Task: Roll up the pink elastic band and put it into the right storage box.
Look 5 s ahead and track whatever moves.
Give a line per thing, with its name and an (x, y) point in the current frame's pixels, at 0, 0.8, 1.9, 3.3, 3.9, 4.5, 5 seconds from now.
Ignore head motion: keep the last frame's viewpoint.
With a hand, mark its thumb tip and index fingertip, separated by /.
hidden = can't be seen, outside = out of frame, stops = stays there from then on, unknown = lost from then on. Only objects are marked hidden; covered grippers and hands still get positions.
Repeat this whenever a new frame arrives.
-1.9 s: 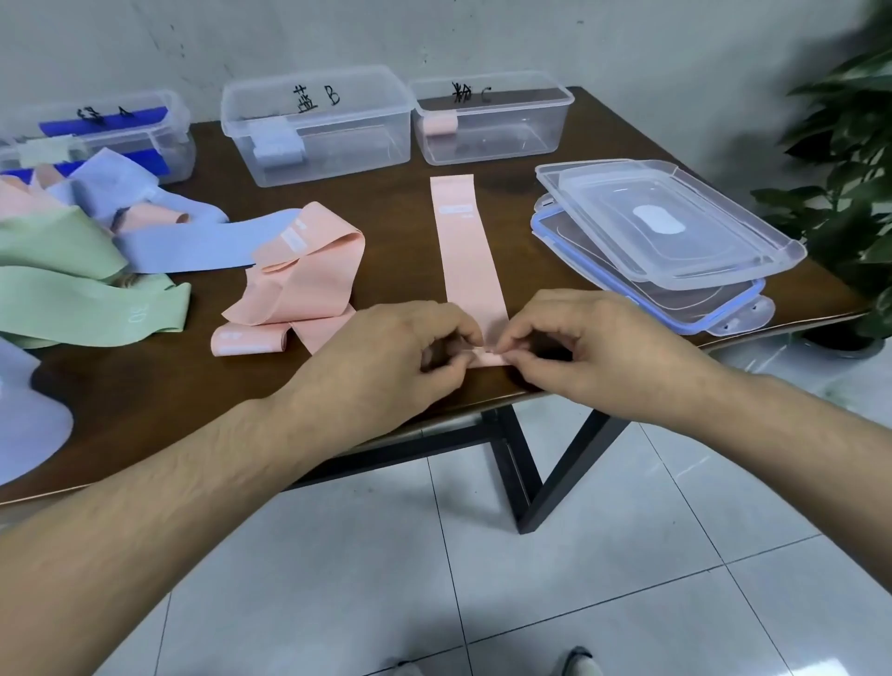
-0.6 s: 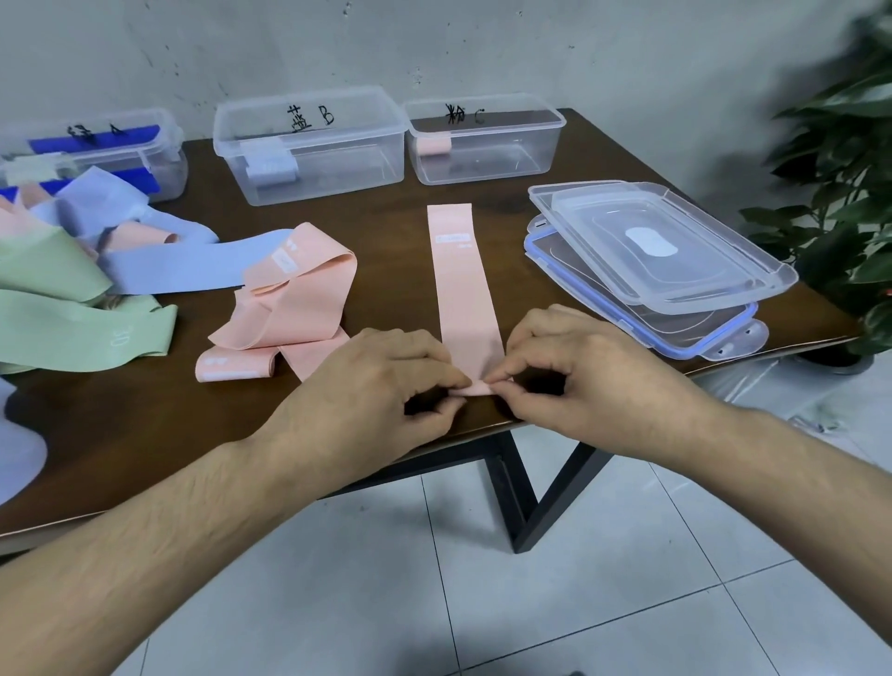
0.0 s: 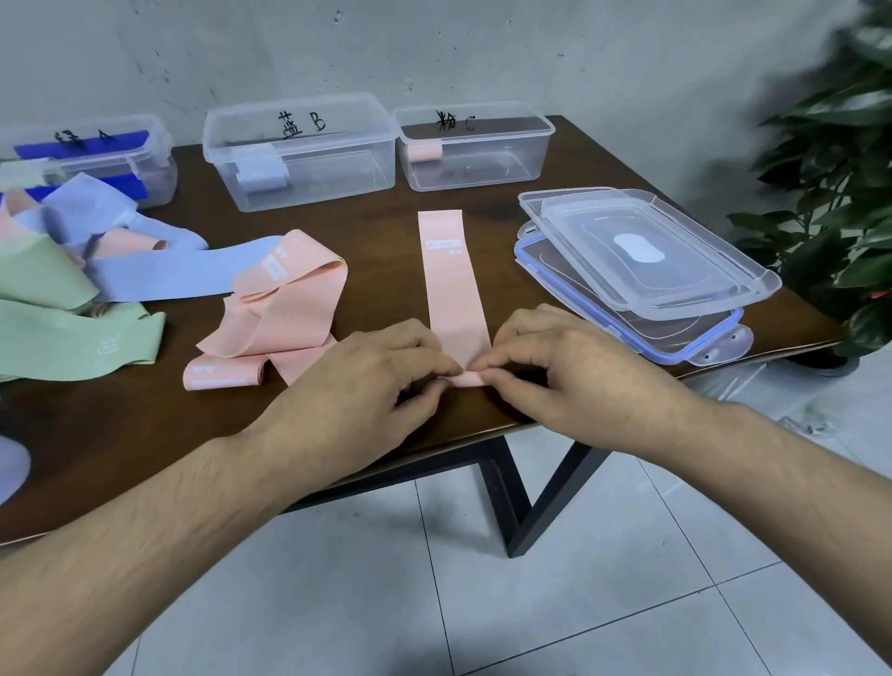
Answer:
pink elastic band: (453, 300) (453, 304) (455, 307) (453, 299) (459, 324) (459, 319) (457, 315)
left hand: (443, 384)/(463, 375) (450, 389)/(464, 381) (454, 381)/(474, 373) (451, 373)/(465, 354) (467, 398)/(474, 383) (454, 379)/(477, 368) (446, 380)/(469, 365)
right hand: (485, 373)/(468, 368) (484, 381)/(465, 371) (494, 384)/(472, 374) (491, 367)/(472, 349) (498, 397)/(481, 382) (497, 388)/(473, 371) (491, 377)/(463, 358)

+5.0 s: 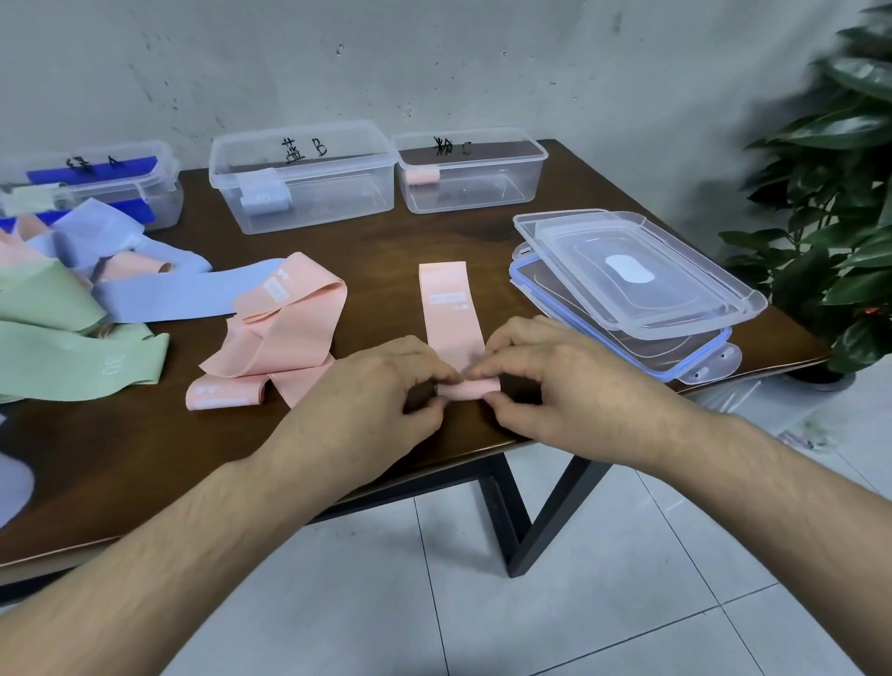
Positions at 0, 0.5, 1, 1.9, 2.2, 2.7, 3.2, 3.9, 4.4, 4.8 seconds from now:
pink elastic band: (453, 334) (452, 329) (452, 329) (453, 323) (456, 336) (455, 358) (454, 356) (454, 350) stops
left hand: (442, 398)/(464, 384) (445, 389)/(464, 382) (443, 383)/(463, 373) (446, 368)/(459, 340) (449, 378)/(462, 355) (459, 398)/(467, 381) (448, 395)/(460, 374) (442, 377)/(461, 351) (437, 367)/(455, 344) (444, 364)/(453, 333)
right hand: (486, 395)/(459, 377) (483, 386)/(460, 372) (479, 375)/(463, 364) (478, 371)/(460, 347) (480, 375)/(459, 361) (490, 401)/(466, 380) (484, 389)/(460, 370) (479, 379)/(456, 353) (473, 358)/(455, 343) (473, 364)/(454, 340)

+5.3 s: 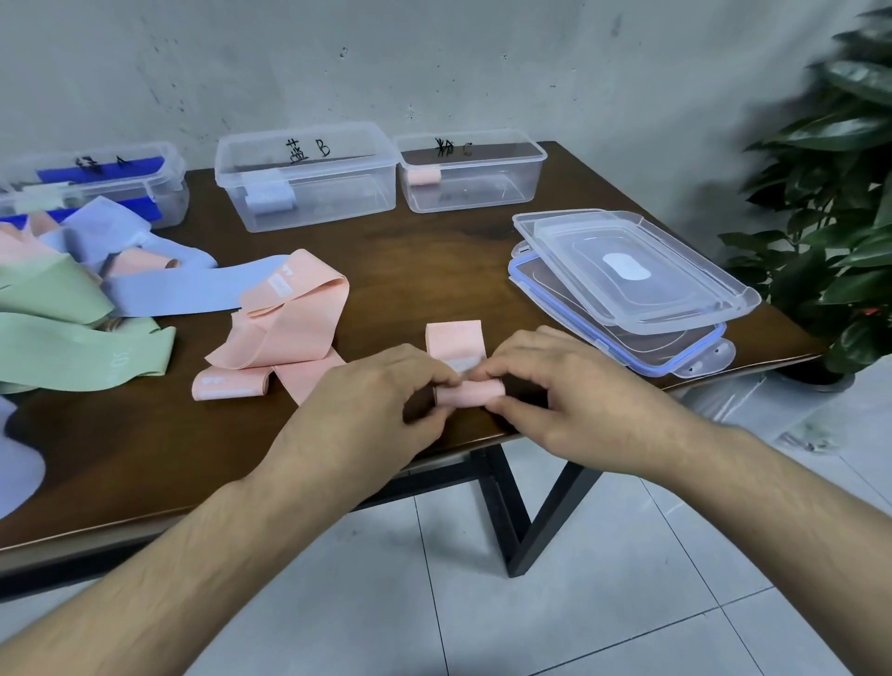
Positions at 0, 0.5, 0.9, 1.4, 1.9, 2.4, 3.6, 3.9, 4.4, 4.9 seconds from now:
pink elastic band: (464, 382) (463, 372) (463, 366) (461, 361) (459, 354) (468, 387) (464, 358) (464, 351) (467, 285) (443, 256)
left hand: (446, 407)/(462, 384) (450, 392)/(464, 369) (444, 381)/(460, 362) (444, 376)/(464, 353) (443, 369)/(455, 341) (448, 402)/(466, 375) (447, 376)/(463, 344) (438, 356)/(462, 324) (446, 292)/(434, 274) (454, 257)/(446, 244)
right hand: (490, 398)/(467, 381) (487, 394)/(465, 371) (481, 386)/(462, 357) (475, 369)/(457, 348) (474, 368)/(457, 339) (490, 397)/(477, 377) (476, 375)/(461, 348) (477, 368)/(471, 348) (460, 315)/(481, 279) (427, 288)/(453, 253)

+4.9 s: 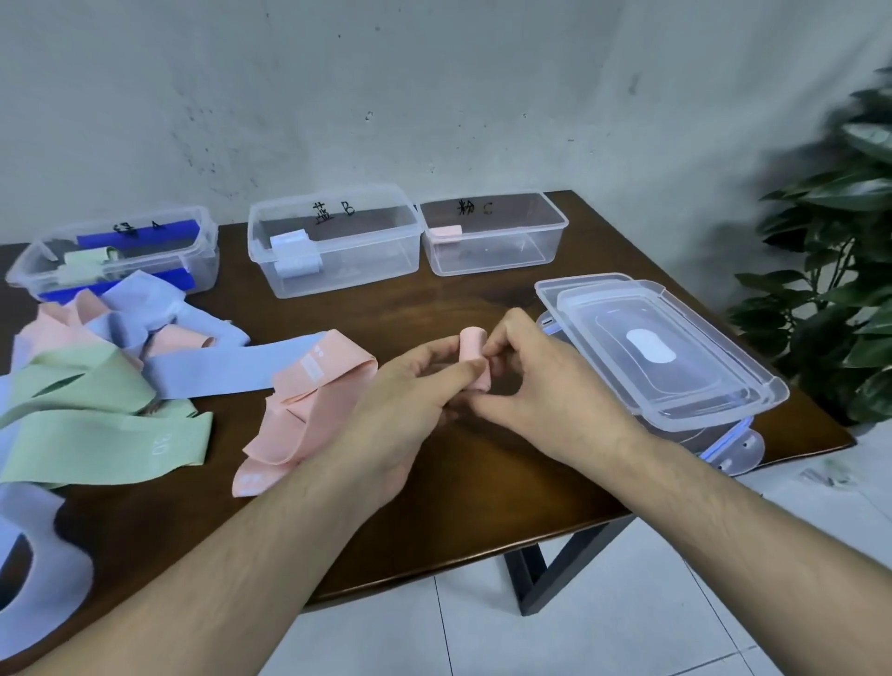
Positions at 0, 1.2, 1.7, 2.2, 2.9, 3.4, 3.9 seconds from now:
pink elastic band: (474, 358) (431, 231) (465, 202) (469, 220) (448, 233) stops
left hand: (486, 362)/(475, 340) (424, 255)/(438, 197) (455, 216)/(466, 185) (431, 198)/(445, 209) (428, 220)/(427, 236) unknown
right hand: (459, 392)/(484, 358) (448, 249)/(433, 227) (472, 220)/(469, 209) (480, 235)/(472, 224) (460, 241)/(452, 235) (453, 241)/(446, 229) (452, 246)/(449, 230)

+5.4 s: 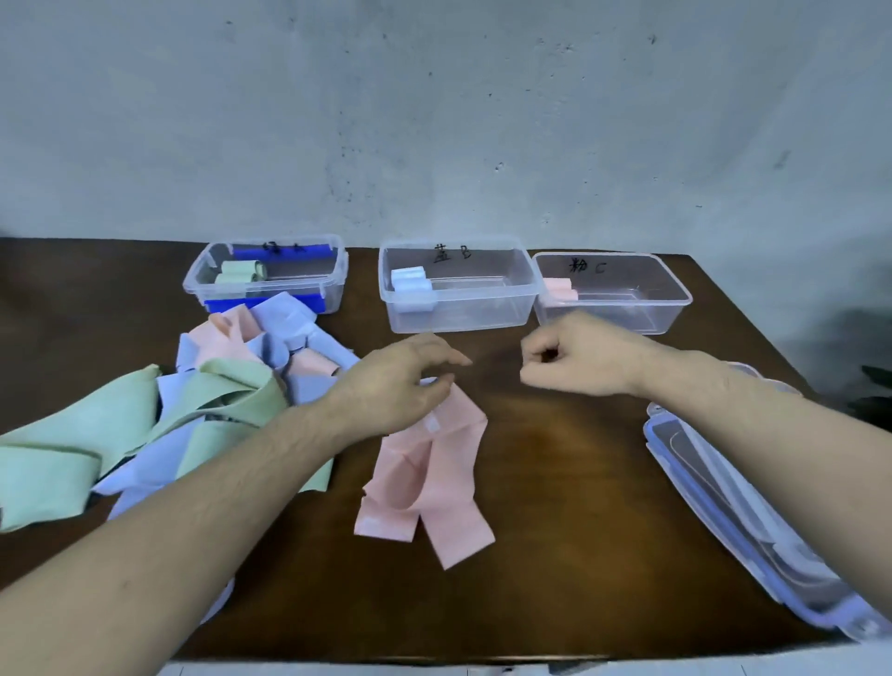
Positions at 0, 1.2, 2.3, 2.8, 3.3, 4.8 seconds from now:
pink elastic band: (432, 453) (485, 423) (551, 416) (586, 441) (571, 458) (587, 486)
left hand: (451, 373)/(474, 361) (423, 431)/(423, 387) (536, 309)/(559, 311) (562, 280)/(555, 297) (528, 333)/(537, 330) (613, 607)/(605, 562)
right hand: (529, 372)/(556, 377) (482, 366)/(474, 380) (551, 398)/(534, 389) (581, 464)/(567, 453) (582, 505)/(571, 491) (638, 603)/(606, 560)

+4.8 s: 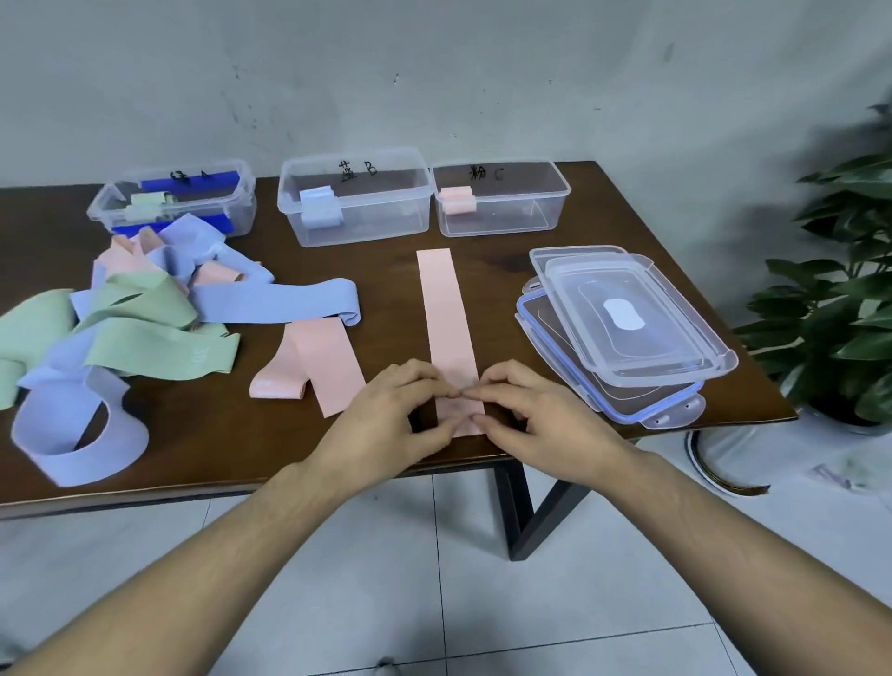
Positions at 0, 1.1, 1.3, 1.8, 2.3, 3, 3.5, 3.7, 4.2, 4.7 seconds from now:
left hand: (458, 422)/(460, 396) (450, 428)/(454, 421) (446, 430)/(452, 426) (452, 444)/(461, 433) (447, 432)/(453, 426) (456, 433)/(454, 425) (451, 424)/(456, 421) (449, 418)/(454, 411) (452, 424)/(454, 413) (447, 411)/(456, 398)
right hand: (478, 418)/(457, 391) (473, 424)/(463, 415) (473, 431)/(462, 423) (472, 443)/(462, 430) (472, 432)/(465, 425) (471, 433)/(461, 424) (471, 427)/(460, 424) (472, 420)/(460, 419) (472, 420)/(464, 408) (468, 416)/(456, 407)

